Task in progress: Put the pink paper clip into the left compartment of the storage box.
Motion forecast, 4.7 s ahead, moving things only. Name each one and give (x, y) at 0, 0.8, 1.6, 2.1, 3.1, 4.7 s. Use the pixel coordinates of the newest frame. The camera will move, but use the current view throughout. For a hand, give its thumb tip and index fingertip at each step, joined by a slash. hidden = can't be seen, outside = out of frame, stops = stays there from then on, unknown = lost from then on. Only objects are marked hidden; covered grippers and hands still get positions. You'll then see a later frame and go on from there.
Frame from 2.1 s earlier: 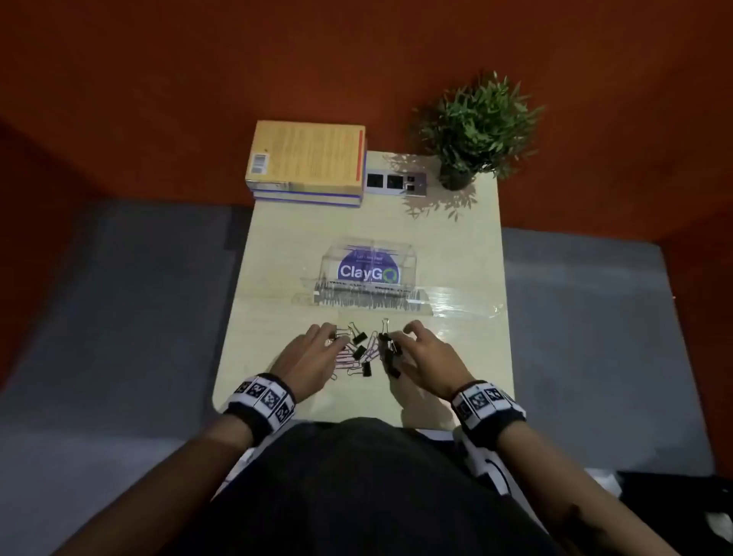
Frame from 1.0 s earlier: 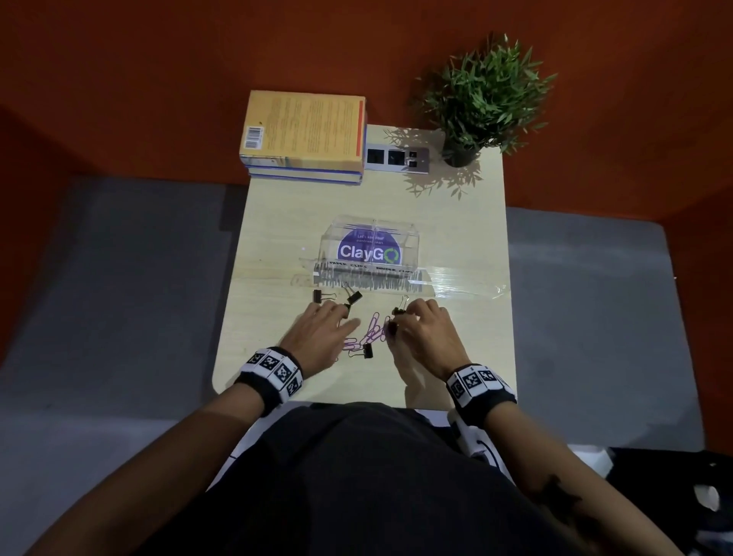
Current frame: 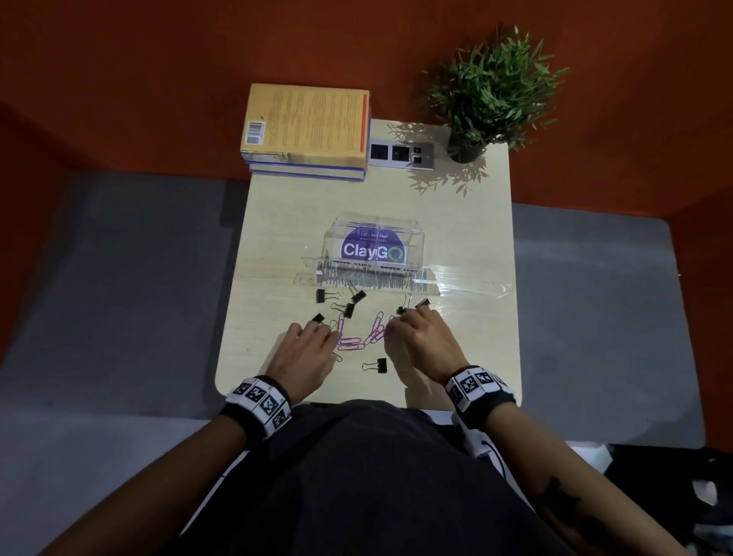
pink paper clip: (377, 321) hidden (382, 273) hidden hidden hidden
pink paper clip: (340, 324) (347, 321) (351, 277) (354, 246) hidden hidden
pink paper clip: (350, 342) (350, 342) (350, 342) (350, 342) (337, 328) (322, 260)
pink paper clip: hidden hidden (392, 348) (392, 348) hidden (367, 232)
pink paper clip: hidden hidden (392, 324) (392, 324) (374, 327) (383, 323)
left hand: (331, 359)/(329, 340) (346, 365)/(349, 332) (338, 327)/(344, 331) (348, 247)/(353, 242) (333, 355)/(332, 329) (321, 264)/(329, 258)
right hand: (402, 341)/(392, 332) (384, 344)/(381, 328) (388, 283)/(387, 288) (394, 261)/(391, 266) (381, 335)/(386, 334) (373, 241)/(369, 241)

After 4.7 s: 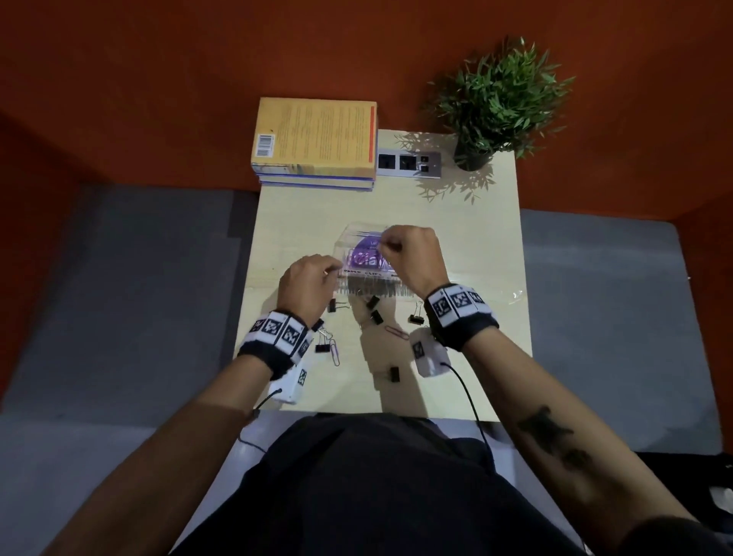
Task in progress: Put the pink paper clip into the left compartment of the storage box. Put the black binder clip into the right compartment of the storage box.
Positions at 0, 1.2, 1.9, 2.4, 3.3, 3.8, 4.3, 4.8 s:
black binder clip: (323, 347) (323, 347) (323, 347) (323, 347) (323, 347) (323, 347) (323, 347) (338, 339)

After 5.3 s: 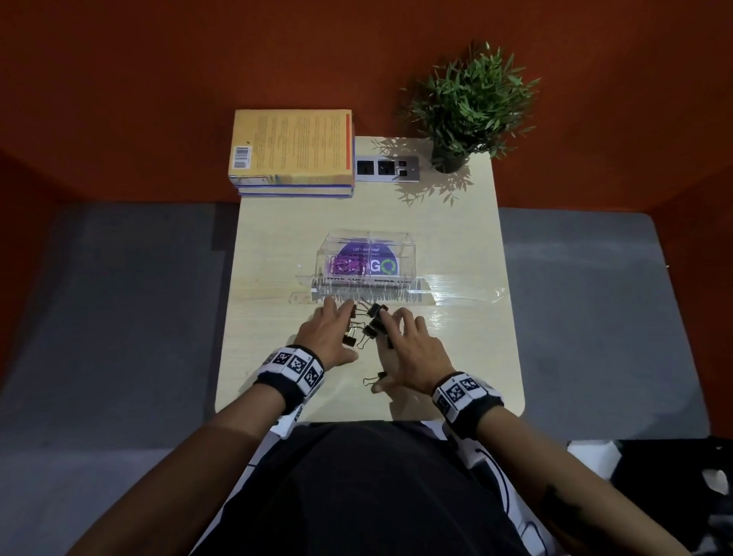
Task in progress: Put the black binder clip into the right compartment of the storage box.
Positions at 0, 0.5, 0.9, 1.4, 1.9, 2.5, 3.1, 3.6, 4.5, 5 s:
black binder clip: (381, 377) (387, 347) hidden hidden hidden hidden hidden hidden hidden hidden
left hand: (355, 356)/(352, 303) (355, 349)/(366, 299) (354, 327)/(360, 314) (371, 296)/(375, 292) (388, 263)/(399, 256) (382, 346)/(369, 294) (362, 334)/(373, 319) (352, 325)/(361, 323) (360, 320)/(359, 304) (354, 355)/(357, 352)
right hand: (375, 393)/(385, 314) (385, 360)/(380, 307) (380, 340)/(383, 318) (402, 332)/(399, 330) (422, 276)/(420, 273) (395, 335)/(408, 296) (382, 332)/(386, 323) (404, 334)/(398, 324) (395, 282)/(399, 272) (406, 368)/(409, 365)

